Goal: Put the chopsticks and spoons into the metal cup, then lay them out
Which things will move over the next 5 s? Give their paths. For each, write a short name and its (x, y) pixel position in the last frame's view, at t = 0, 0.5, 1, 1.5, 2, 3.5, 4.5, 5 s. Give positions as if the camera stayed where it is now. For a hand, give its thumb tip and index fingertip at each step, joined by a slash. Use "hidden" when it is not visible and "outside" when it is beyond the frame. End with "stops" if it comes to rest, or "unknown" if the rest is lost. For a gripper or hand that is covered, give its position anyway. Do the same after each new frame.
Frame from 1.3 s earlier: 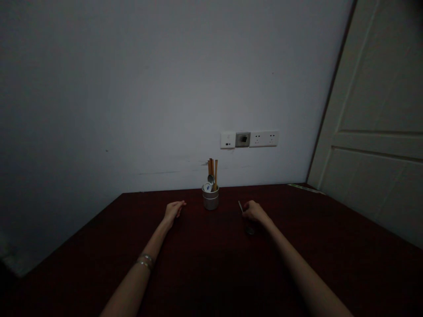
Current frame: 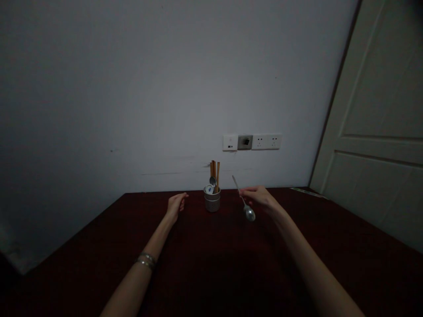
long metal spoon: (243, 200) (233, 211) (227, 215) (218, 186) (223, 190) (224, 200) (222, 173) (217, 179)
left hand: (187, 193)/(188, 196) (216, 199)/(220, 189) (213, 201)/(219, 194) (219, 197)/(221, 200) (225, 205)/(222, 214) (227, 217)/(228, 217) (198, 213)/(200, 216) (197, 211)/(198, 216)
right hand: (240, 194)/(239, 194) (227, 201)/(226, 203) (221, 205)/(220, 208) (225, 191)/(222, 189) (225, 189)/(223, 188) (224, 193)/(222, 196) (223, 163)/(223, 164) (217, 174)/(218, 175)

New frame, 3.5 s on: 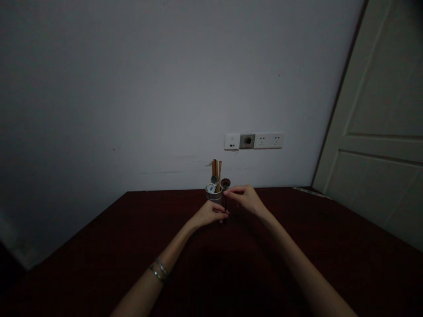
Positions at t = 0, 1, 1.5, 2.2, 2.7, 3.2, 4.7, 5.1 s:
long metal spoon: (226, 199) (223, 172) (218, 178) (217, 184) (219, 184) stops
left hand: (229, 217)/(230, 216) (200, 212)/(202, 215) (198, 210)/(200, 215) stops
right hand: (226, 193)/(224, 195) (225, 162)/(225, 163) (219, 173)/(219, 175) (219, 184)/(219, 185) (220, 183)/(221, 185) (221, 183)/(221, 185) (234, 204)/(233, 205) (233, 206)/(231, 207)

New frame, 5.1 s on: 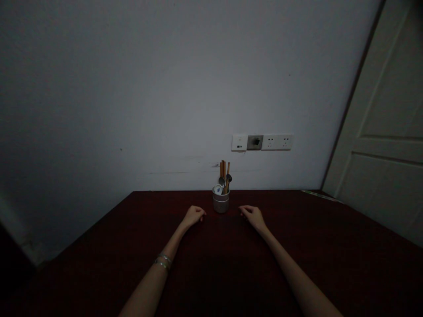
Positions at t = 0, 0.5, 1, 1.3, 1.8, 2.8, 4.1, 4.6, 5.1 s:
left hand: (203, 212)/(206, 217) (203, 212)/(206, 217) (203, 212)/(206, 217) (203, 212)/(206, 217) (203, 212)/(206, 217) (202, 212)/(205, 216) (201, 212)/(204, 215) (203, 210)/(205, 212) (222, 201)/(208, 188)
right hand: (241, 208)/(239, 209) (235, 165)/(236, 167) (226, 168)/(230, 170) (225, 170)/(228, 171) (227, 170)/(228, 170) (249, 201)/(247, 203) (252, 221)/(250, 216) stops

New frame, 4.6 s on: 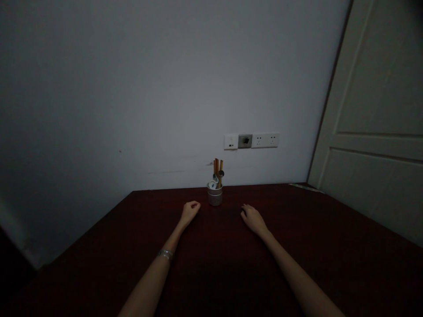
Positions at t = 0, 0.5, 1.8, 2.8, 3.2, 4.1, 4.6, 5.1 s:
metal cup: (215, 196) (216, 197) (216, 196) (209, 196) (186, 198) (142, 216) stops
left hand: (199, 204)/(201, 206) (215, 195)/(203, 185) (220, 193)/(212, 184) (213, 193)/(207, 184) (189, 194)/(184, 186) (147, 209)/(139, 202) (147, 213)/(139, 205) (148, 214)/(139, 206)

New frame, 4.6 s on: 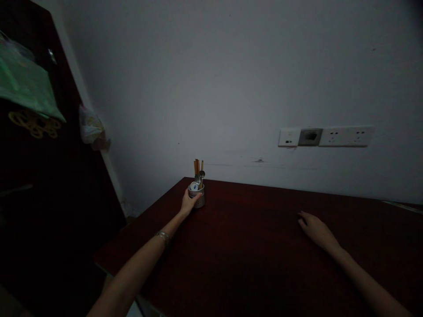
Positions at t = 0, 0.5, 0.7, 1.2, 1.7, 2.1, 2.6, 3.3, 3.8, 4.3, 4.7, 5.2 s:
wooden chopstick: (202, 173) (202, 173) (202, 173) (202, 173) (202, 173) (202, 173) (202, 173) (202, 173) (201, 175) (201, 171) (201, 159) (207, 144)
wooden chopstick: (202, 173) (202, 173) (202, 173) (202, 173) (202, 173) (202, 173) (202, 173) (202, 173) (202, 175) (202, 171) (202, 158) (209, 145)
left hand: (201, 194)/(193, 186) (201, 195)/(193, 187) (201, 196)/(193, 187) (201, 196)/(192, 186) (195, 204)/(186, 185) (178, 197)/(177, 187) (176, 195)/(179, 191) (180, 196)/(183, 194) stops
right hand: (300, 220)/(298, 214) (300, 220)/(298, 215) (300, 220)/(298, 214) (299, 220)/(298, 214) (300, 220)/(298, 215) (300, 221)/(298, 216) (250, 190)/(246, 188) (201, 165)/(203, 166) (200, 169)/(202, 172) (200, 161)/(201, 164) (202, 146)/(202, 149) (216, 131)/(215, 135)

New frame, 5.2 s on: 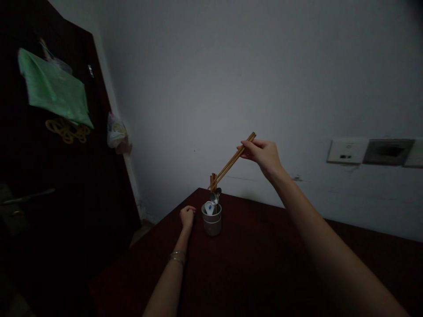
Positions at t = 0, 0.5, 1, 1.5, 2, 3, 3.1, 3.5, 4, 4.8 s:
wooden chopstick: (231, 161) (232, 205) (231, 212) (242, 212) (239, 202) (229, 247) stops
wooden chopstick: (233, 163) (234, 206) (236, 214) (244, 213) (244, 202) (251, 215) (251, 217) (250, 220) stops
left hand: (191, 212)/(196, 210) (186, 206)/(189, 203) (227, 187)/(228, 183) (249, 202)/(248, 204) (246, 195)/(246, 197) (237, 258)/(230, 249) stops
right hand: (243, 142)/(240, 147) (242, 178)/(239, 183) (238, 180)/(236, 184) (243, 177)/(241, 180) (243, 185)/(241, 187) (249, 214)/(251, 217) (248, 215)/(250, 218) (246, 218)/(248, 219) (246, 217)/(247, 219) (248, 206)/(246, 207)

